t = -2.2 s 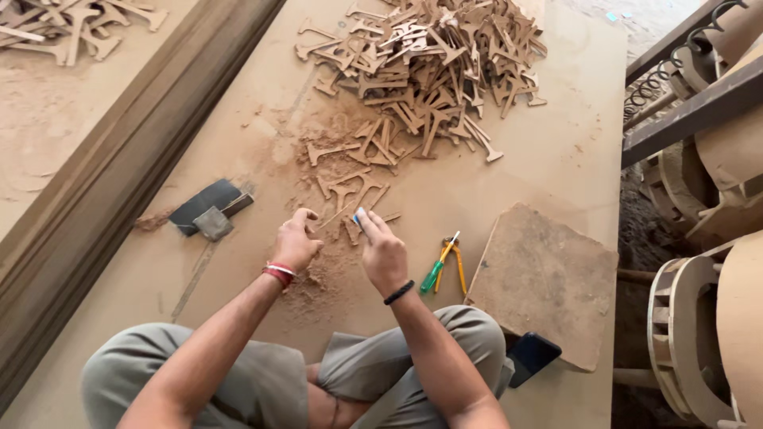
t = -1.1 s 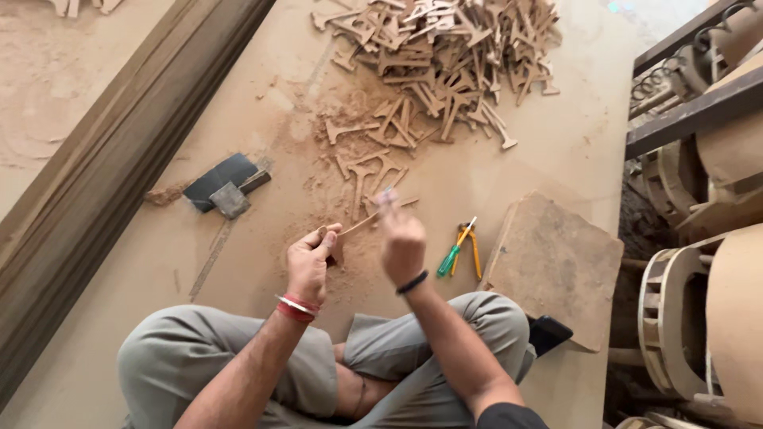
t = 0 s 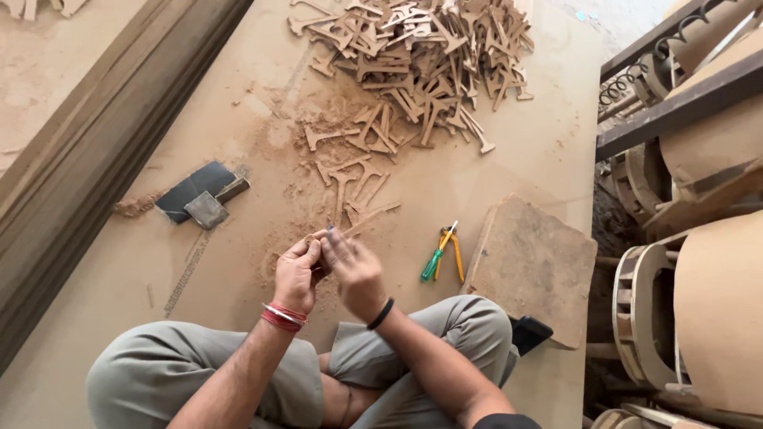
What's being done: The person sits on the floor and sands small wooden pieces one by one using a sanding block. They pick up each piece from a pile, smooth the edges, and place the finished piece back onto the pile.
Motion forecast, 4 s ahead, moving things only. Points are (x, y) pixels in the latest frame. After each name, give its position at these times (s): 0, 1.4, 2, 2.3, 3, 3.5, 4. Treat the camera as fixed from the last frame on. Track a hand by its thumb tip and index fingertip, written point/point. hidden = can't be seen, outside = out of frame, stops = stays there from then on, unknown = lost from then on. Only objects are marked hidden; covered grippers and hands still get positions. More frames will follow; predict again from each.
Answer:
small blue sanding block: (331, 234) (369, 207) (372, 202) (356, 211) (352, 223) (344, 232) (381, 200)
left hand: (318, 232)/(327, 223) (312, 237)/(319, 227) (312, 240)/(321, 230) (314, 240)/(322, 230) (319, 245)/(328, 234) (326, 256)/(329, 249) (330, 256)/(330, 264)
right hand: (347, 246)/(335, 217) (359, 234)/(347, 212) (363, 235)/(354, 209) (362, 229)/(354, 205) (358, 237)/(347, 220) (349, 251)/(338, 229) (374, 236)/(362, 206)

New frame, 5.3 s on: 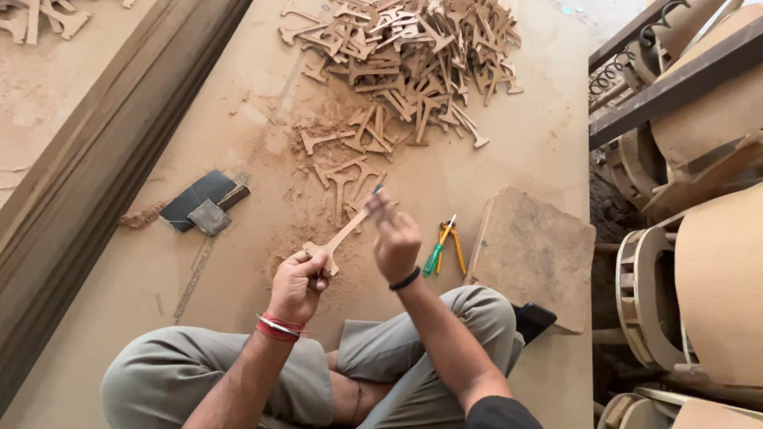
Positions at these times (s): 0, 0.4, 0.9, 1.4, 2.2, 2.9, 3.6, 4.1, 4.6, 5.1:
small blue sanding block: (377, 193) (382, 185) (333, 243) (353, 222) (307, 267) (305, 264) (334, 237) (314, 265) (358, 201) (341, 240)
T-shaped wooden piece: (343, 232) (350, 236) (342, 266) (300, 238) (288, 240) (288, 231) (286, 235) (300, 246) (301, 249) (304, 250)
left hand: (325, 247)/(324, 257) (335, 254)/(338, 254) (348, 274)/(345, 246) (321, 244)/(317, 231) (306, 238)/(311, 233) (299, 228)/(315, 227) (306, 238)/(307, 233) (305, 242)/(313, 239) (306, 241)/(314, 238) (311, 244)/(319, 242)
right hand: (378, 226)/(361, 202) (383, 226)/(370, 201) (352, 257)/(335, 242) (364, 252)/(345, 229) (329, 268)/(313, 253) (334, 268)/(313, 258) (344, 257)/(329, 247) (331, 272)/(315, 265) (364, 232)/(353, 212) (347, 252)/(342, 250)

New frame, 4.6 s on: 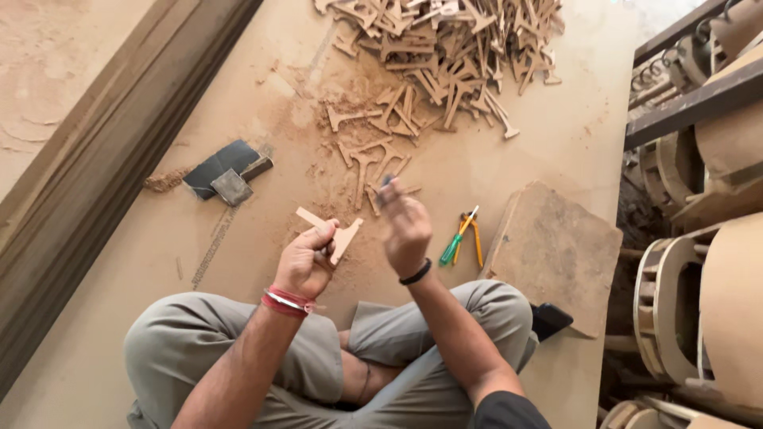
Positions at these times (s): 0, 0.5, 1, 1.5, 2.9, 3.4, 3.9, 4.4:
small blue sanding block: (387, 182) (367, 221) (338, 236) (371, 201) (364, 208) (339, 245) (364, 212) (344, 230)
T-shaped wooden piece: (324, 226) (327, 228) (309, 216) (319, 220) (312, 221) stops
right hand: (391, 215)/(381, 193) (371, 234)/(368, 232) (359, 248)/(338, 234) (385, 226)/(374, 200) (371, 245)/(357, 224) (350, 256)/(341, 245) (373, 248)/(359, 227) (363, 254)/(344, 238)

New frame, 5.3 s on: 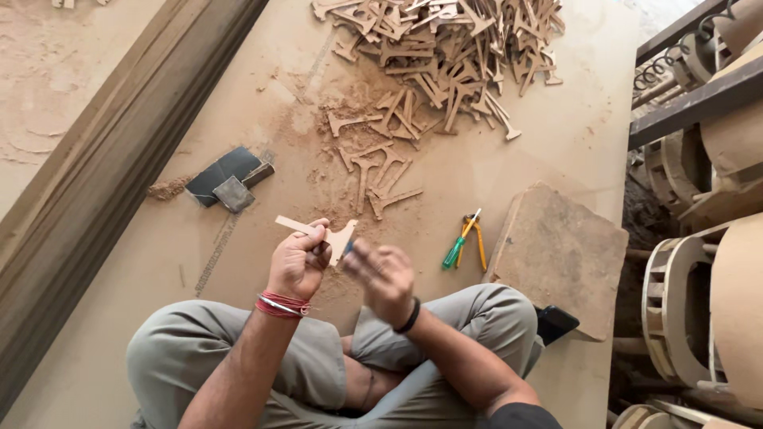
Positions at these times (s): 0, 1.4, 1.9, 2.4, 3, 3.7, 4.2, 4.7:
small blue sanding block: (349, 248) (334, 253) (365, 210) (375, 211) (383, 209) (373, 206) (370, 215) (429, 184)
T-shaped wooden piece: (311, 231) (309, 225) (312, 221) (313, 221) (309, 223) (311, 224) (359, 216) (371, 229)
left hand: (322, 220)/(327, 214) (331, 225)/(333, 219) (331, 224)/(336, 221) (329, 218)/(334, 220) (323, 220)/(328, 222) (324, 222)/(330, 221) (356, 251)/(360, 231) (357, 263)/(365, 245)
right hand: (357, 258)/(350, 248) (349, 263)/(337, 253) (364, 245)/(355, 229) (393, 232)/(380, 208) (387, 234)/(374, 210) (377, 233)/(362, 211) (382, 232)/(365, 210) (432, 205)/(424, 173)

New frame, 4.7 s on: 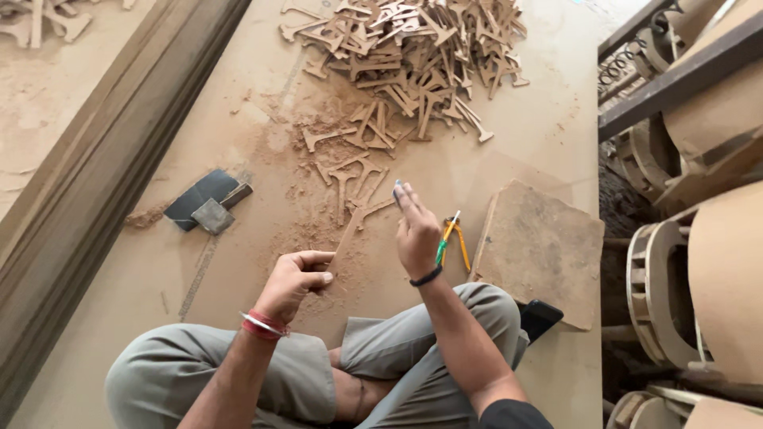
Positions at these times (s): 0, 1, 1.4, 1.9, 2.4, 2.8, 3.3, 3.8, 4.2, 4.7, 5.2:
small blue sanding block: (397, 188) (409, 197) (408, 198) (413, 196) (409, 199) (343, 224) (366, 194) (345, 212) (338, 220) (335, 221) (367, 190)
T-shaped wooden piece: (342, 191) (342, 191) (353, 175) (366, 156) (331, 211) (346, 230) (346, 228) (339, 228) (333, 232) (333, 233) (347, 224)
left hand: (334, 273)/(343, 254) (263, 144)/(258, 142) (368, 167)/(356, 153) (373, 161)/(368, 149) (327, 205)/(328, 218) (331, 240)/(334, 246) (327, 237)/(334, 234) stops
right hand: (402, 208)/(391, 178) (417, 203)/(406, 182) (418, 207)/(407, 187) (419, 205)/(411, 186) (414, 204)/(406, 184) (355, 243)/(342, 215) (368, 230)/(354, 199) (364, 235)/(345, 212) (358, 236)/(342, 215) (356, 241)/(341, 217) (361, 229)/(353, 203)

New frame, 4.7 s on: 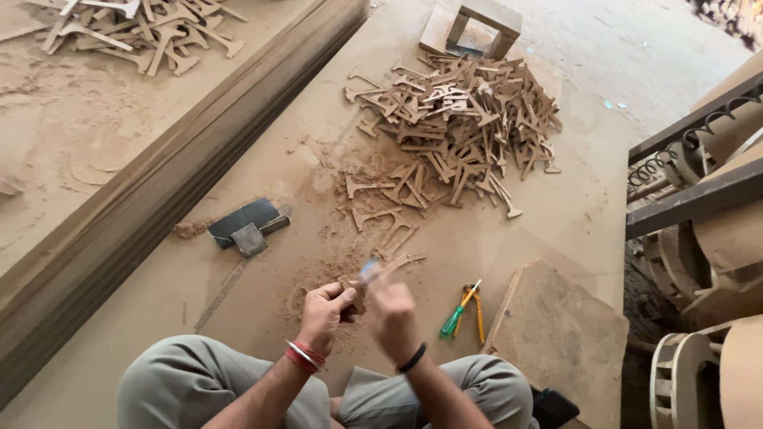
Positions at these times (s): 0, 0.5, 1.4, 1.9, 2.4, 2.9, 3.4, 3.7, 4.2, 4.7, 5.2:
small blue sanding block: (367, 271) (403, 247) (367, 270) (417, 242) (370, 272) (409, 243) (366, 272) (381, 260) (381, 264) (381, 265) (379, 270)
T-shaped wooden piece: (360, 281) (375, 276) (382, 272) (379, 279) (383, 273) (370, 273) (378, 270) (376, 273) (374, 277) (373, 281) (369, 285)
right hand: (383, 293)/(373, 267) (389, 282)/(388, 256) (386, 290)/(377, 275) (409, 275)/(402, 249) (390, 290)/(380, 265) (400, 283)/(392, 258) (388, 286)/(375, 267) (386, 286)/(374, 271) (391, 286)/(380, 270) (386, 282)/(379, 271) (382, 292)/(373, 278)

